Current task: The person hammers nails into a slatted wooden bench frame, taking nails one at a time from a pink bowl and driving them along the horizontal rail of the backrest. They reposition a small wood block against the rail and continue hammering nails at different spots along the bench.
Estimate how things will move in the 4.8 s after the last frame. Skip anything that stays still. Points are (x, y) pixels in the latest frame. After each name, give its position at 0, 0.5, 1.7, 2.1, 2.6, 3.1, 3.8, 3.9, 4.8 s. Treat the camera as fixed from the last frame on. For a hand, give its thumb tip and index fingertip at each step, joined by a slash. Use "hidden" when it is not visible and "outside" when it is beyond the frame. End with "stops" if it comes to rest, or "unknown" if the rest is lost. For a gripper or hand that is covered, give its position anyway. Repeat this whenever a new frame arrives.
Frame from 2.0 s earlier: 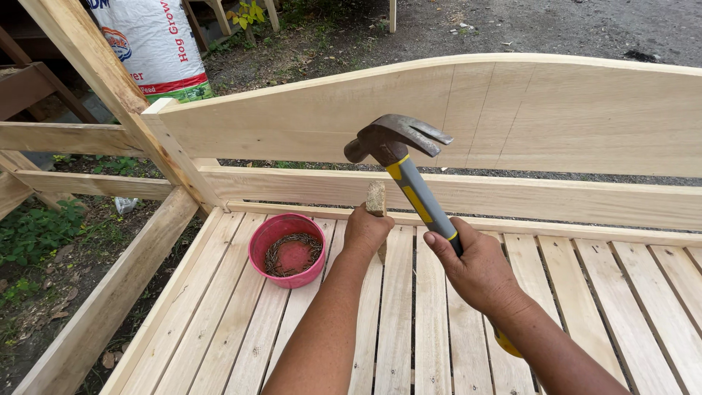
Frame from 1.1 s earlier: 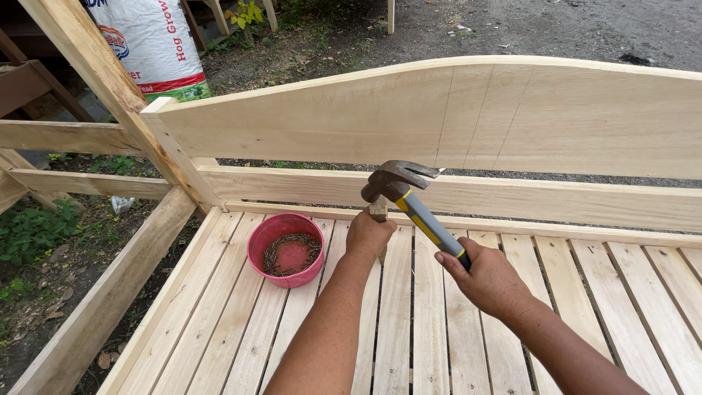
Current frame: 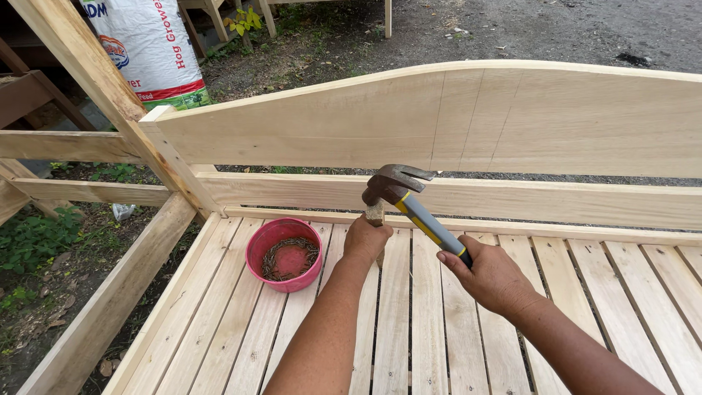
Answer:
claw hammer with gray and yellow handle: (433, 229) (437, 290) (440, 243) (436, 256) (432, 258) (429, 261) (428, 255) (429, 250) (440, 279)
tapered wood block: (377, 228) (383, 227) (377, 228) (374, 227) (375, 227) (377, 227) (376, 225) (375, 225) (401, 277)
left hand: (388, 231)/(380, 226) (396, 235)/(388, 228) (390, 238)/(383, 234) (387, 239)/(373, 212) (389, 235)/(374, 213) (390, 236)/(374, 213) (390, 234)/(375, 215) (390, 233)/(375, 214) (406, 278)/(392, 239)
right hand: (439, 256)/(458, 269) (439, 309)/(454, 327) (438, 263)/(450, 274) (434, 272)/(446, 286) (428, 270)/(444, 283) (427, 280)/(444, 294) (426, 267)/(445, 277) (428, 265)/(444, 278) (437, 287)/(451, 308)

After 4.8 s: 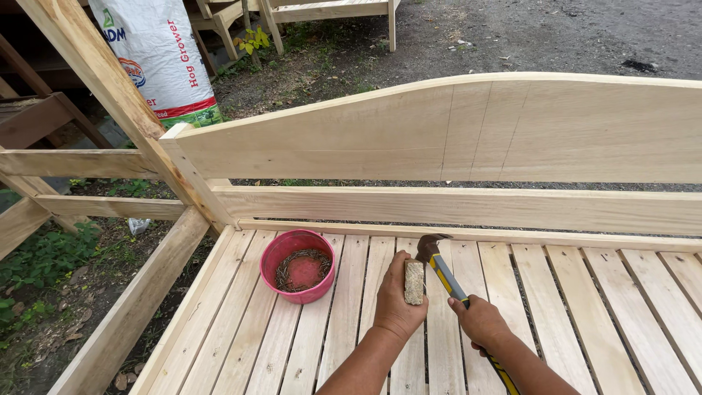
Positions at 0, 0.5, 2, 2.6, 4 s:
claw hammer with gray and yellow handle: (453, 289) (468, 299) (495, 248) (517, 236) (538, 259)
tapered wood block: (414, 287) (493, 254) (434, 252) (441, 248) (445, 253)
left hand: (419, 288)/(404, 249) (522, 267)/(523, 238) (445, 248)/(424, 217) (466, 260)/(440, 220) (472, 254)/(443, 223)
right hand: (450, 297)/(465, 319) (467, 306)/(470, 324) (488, 258)/(497, 283) (511, 277)/(529, 278) (525, 294)/(544, 289)

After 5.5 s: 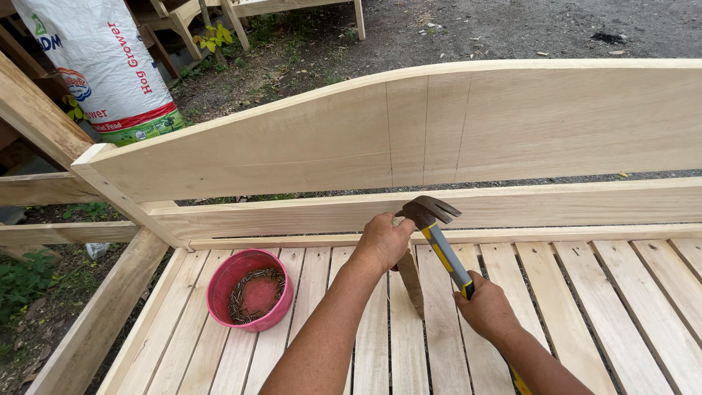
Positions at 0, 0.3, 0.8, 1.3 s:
claw hammer with gray and yellow handle: (456, 271) (448, 276) (443, 277) (443, 279)
right hand: (454, 296)/(465, 286) (447, 303)/(459, 293) (445, 307)/(457, 297) (447, 310)/(457, 301)

